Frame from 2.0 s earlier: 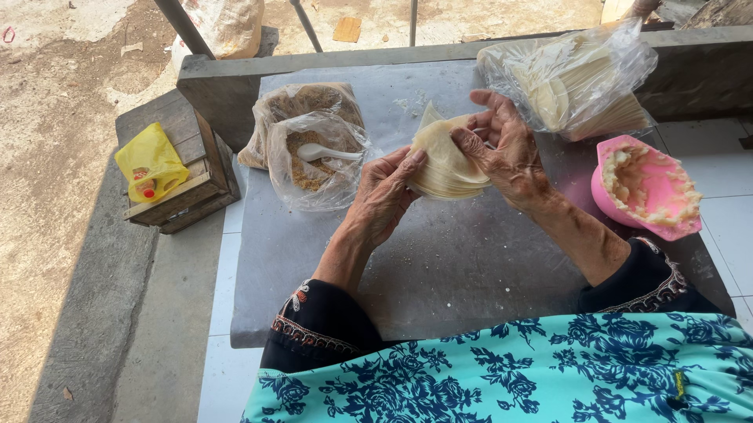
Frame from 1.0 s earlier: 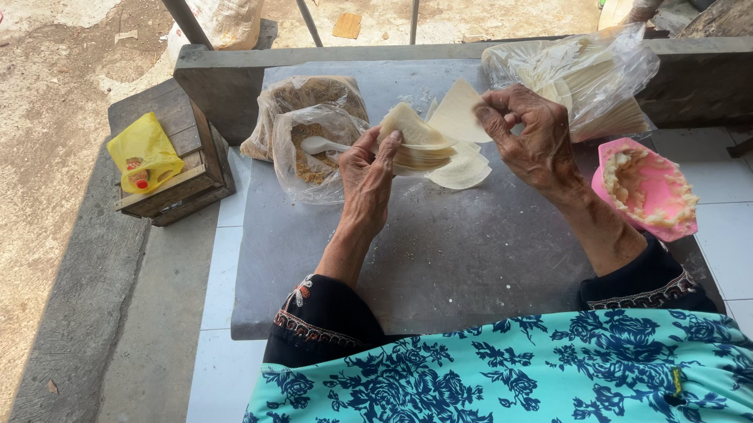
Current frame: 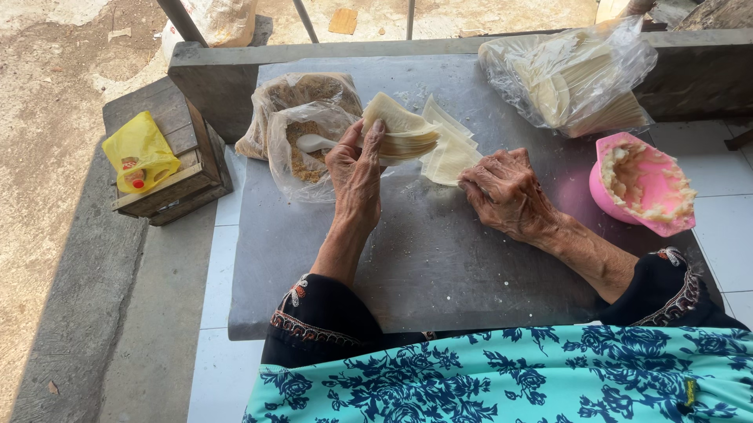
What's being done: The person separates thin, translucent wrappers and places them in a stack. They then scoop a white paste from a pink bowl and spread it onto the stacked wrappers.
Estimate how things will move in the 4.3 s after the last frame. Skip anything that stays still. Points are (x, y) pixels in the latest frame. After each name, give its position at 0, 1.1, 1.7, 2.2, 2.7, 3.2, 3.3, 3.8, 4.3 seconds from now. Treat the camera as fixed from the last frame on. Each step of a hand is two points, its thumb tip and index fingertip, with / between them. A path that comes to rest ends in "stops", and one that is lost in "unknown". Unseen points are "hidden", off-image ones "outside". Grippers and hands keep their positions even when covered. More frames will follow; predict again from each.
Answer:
stack of thin translucent wrappers: (399, 132) (435, 151) (428, 142) (384, 128) (382, 133) (390, 130) (392, 130) (427, 144) (428, 158)
thin translucent wrapper: (452, 162) (462, 182) (462, 182) (462, 182) (462, 182) hidden hidden hidden hidden
thin translucent wrapper: hidden hidden (463, 115) (481, 133) (480, 126) (457, 176) (458, 176) (456, 194) (456, 194)
left hand: (378, 129)/(377, 114) (425, 150)/(423, 128) (414, 139)/(411, 123) (367, 126)/(362, 113) (366, 126)/(358, 112) (375, 124)/(365, 108) (377, 125)/(365, 109) (413, 143)/(413, 120) (426, 158)/(423, 134)
right hand: (463, 189)/(462, 178) (448, 147)/(453, 131) (481, 120)/(476, 116) (505, 118)/(507, 111) (501, 118)/(501, 113) (471, 199)/(467, 187) (468, 200)/(464, 190) (455, 156)/(460, 140) (440, 160)/(445, 146)

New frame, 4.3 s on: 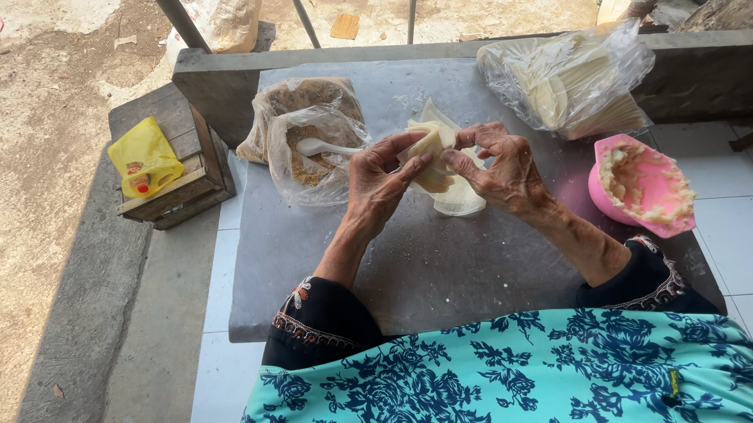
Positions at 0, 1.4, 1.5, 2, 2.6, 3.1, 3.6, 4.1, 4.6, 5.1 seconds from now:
stack of thin translucent wrappers: (431, 159) (390, 138) (391, 138) (395, 138) (400, 140) (433, 145) (432, 160) (434, 169) (422, 163) (420, 165)
thin translucent wrapper: hidden (468, 182) (467, 188) (469, 191) (471, 198) (460, 211) stops
left hand: (429, 158)/(425, 135) (371, 132)/(358, 117) (373, 133)/(359, 118) (380, 134)/(367, 117) (382, 138)/(371, 120) (413, 144)/(404, 117) (423, 154)/(417, 128) (425, 164)/(420, 137) (411, 157)/(412, 135) (427, 168)/(417, 135)
right hand: (443, 160)/(449, 147) (492, 179)/(487, 167) (486, 200)/(481, 187) (484, 193)/(490, 185) (479, 208)/(481, 200) (467, 176)/(474, 156) (444, 155)/(450, 137) (456, 134)/(464, 114) (434, 175)/(439, 154) (438, 178)/(447, 157)

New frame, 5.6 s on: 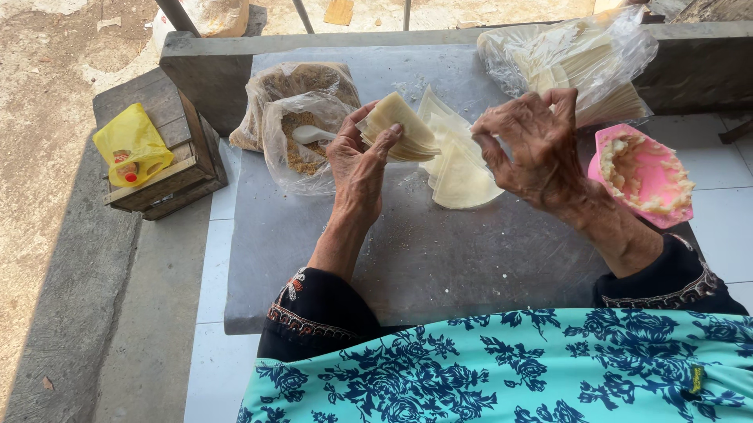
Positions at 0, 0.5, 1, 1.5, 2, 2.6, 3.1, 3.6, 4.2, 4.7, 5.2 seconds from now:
stack of thin translucent wrappers: (400, 129) (399, 132) (400, 133) (403, 132) (406, 132) (420, 138) (412, 143) (404, 135) (392, 137) (392, 140) (403, 140)
thin translucent wrapper: (461, 135) (463, 182) (462, 186) (463, 191) (466, 199) (466, 199) (466, 199) (466, 199) hidden hidden hidden
thin translucent wrapper: hidden hidden hidden hidden hidden hidden hidden (466, 124) (457, 199) (456, 205) (461, 207)
left hand: (399, 129)/(382, 104) (395, 131)/(377, 107) (398, 134)/(381, 108) (403, 133)/(386, 109) (405, 132)/(387, 107) (421, 145)/(410, 113) (418, 148)/(404, 117) (402, 136)/(385, 109) (383, 137)/(364, 114) (386, 138)/(368, 114) (396, 137)/(381, 114)
right hand: (480, 136)/(484, 129) (475, 208)/(474, 199) (476, 215)/(472, 208) (469, 233)/(474, 210) (467, 153)/(458, 145) (431, 162)/(444, 134) (431, 162)/(439, 144) (496, 133)/(503, 124) (478, 210)/(476, 203) (476, 225)/(474, 216) (479, 230)/(479, 217)

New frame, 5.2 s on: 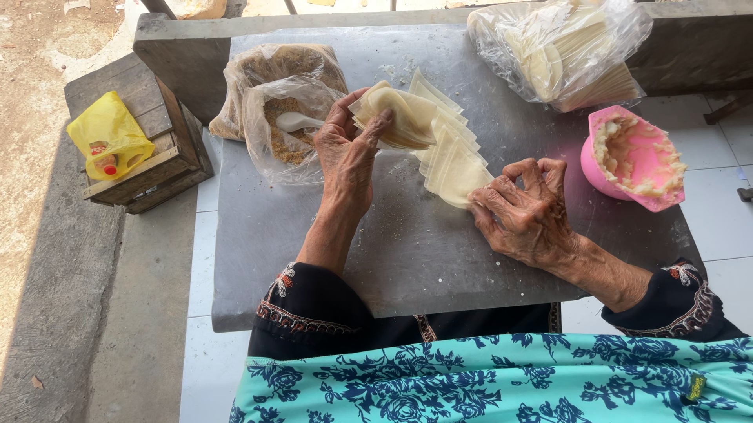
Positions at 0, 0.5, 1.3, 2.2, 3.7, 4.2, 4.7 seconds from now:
stack of thin translucent wrappers: (397, 118) (400, 116) (416, 121) (410, 130) (392, 127) (393, 129) (408, 127)
thin translucent wrapper: hidden hidden hidden hidden (462, 182) (462, 189) (463, 198)
left hand: (389, 114)/(372, 91) (395, 113)/(378, 90) (407, 118)/(393, 92) (410, 137)/(403, 106) (386, 123)/(372, 100) (388, 126)/(373, 104) (406, 128)/(395, 101)
right hand: (476, 209)/(476, 195) (470, 152)/(461, 136) (461, 136)/(461, 117) (421, 151)/(431, 128) (472, 200)/(470, 192) (472, 214)/(471, 209) (474, 212)/(475, 192)

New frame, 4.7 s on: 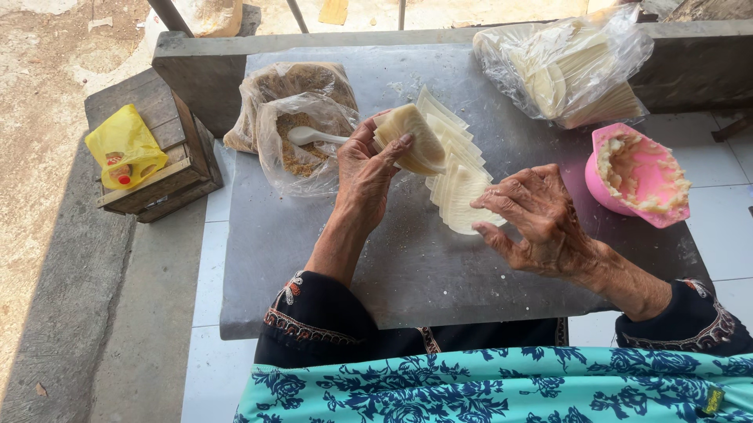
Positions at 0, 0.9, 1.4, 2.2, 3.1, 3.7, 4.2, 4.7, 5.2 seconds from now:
stack of thin translucent wrappers: (411, 139) (418, 151) (418, 153) (421, 155) (419, 155) (415, 157) (410, 160) (382, 149) (382, 155)
thin translucent wrapper: hidden hidden (444, 167) (441, 165) (447, 169) (448, 164) (451, 160) (463, 187) (462, 216)
left hand: (409, 139)/(398, 112) (423, 150)/(414, 118) (427, 154)/(416, 120) (432, 159)/(416, 123) (426, 153)/(412, 121) (428, 157)/(415, 124) (427, 157)/(412, 123) (392, 140)/(370, 112) (392, 148)/(373, 119)
right hand: (479, 226)/(479, 205) (432, 168)/(438, 144) (444, 162)/(440, 157) (443, 164)/(439, 156) (450, 161)/(444, 155) (447, 166)/(441, 155) (459, 154)/(451, 146) (481, 196)/(480, 188) (484, 244)/(483, 234)

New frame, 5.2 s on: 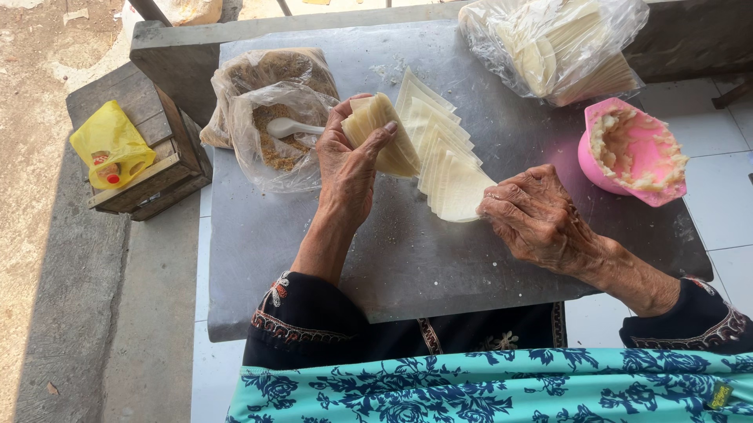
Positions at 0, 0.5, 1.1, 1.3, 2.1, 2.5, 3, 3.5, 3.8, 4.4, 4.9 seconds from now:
stack of thin translucent wrappers: (382, 135) (393, 137) (410, 142) (407, 144) (398, 134) (397, 137) (411, 142) (413, 148) (408, 140) (397, 138) (405, 143)
thin translucent wrapper: hidden hidden hidden (438, 148) (483, 196) (480, 209) (480, 220) (480, 220) (480, 220) hidden hidden
thin translucent wrapper: hidden hidden hidden hidden hidden hidden hidden hidden (460, 135) (484, 226) (487, 237)
left hand: (392, 128)/(371, 99) (401, 130)/(382, 101) (410, 134)/(401, 105) (413, 135)/(401, 105) (396, 124)/(382, 99) (393, 125)/(376, 99) (408, 132)/(396, 104) (417, 140)/(408, 111) (407, 129)/(393, 101) (392, 129)/(376, 102) (403, 133)/(393, 106)
right hand: (486, 219)/(484, 208) (478, 244)/(481, 205) (434, 155)/(431, 129) (436, 143)/(433, 128) (493, 182)/(494, 168) (494, 234)/(494, 223) (479, 202)/(482, 185) (433, 159)/(439, 136) (475, 135)/(472, 124) (512, 240)/(497, 227) (498, 267)/(499, 235)

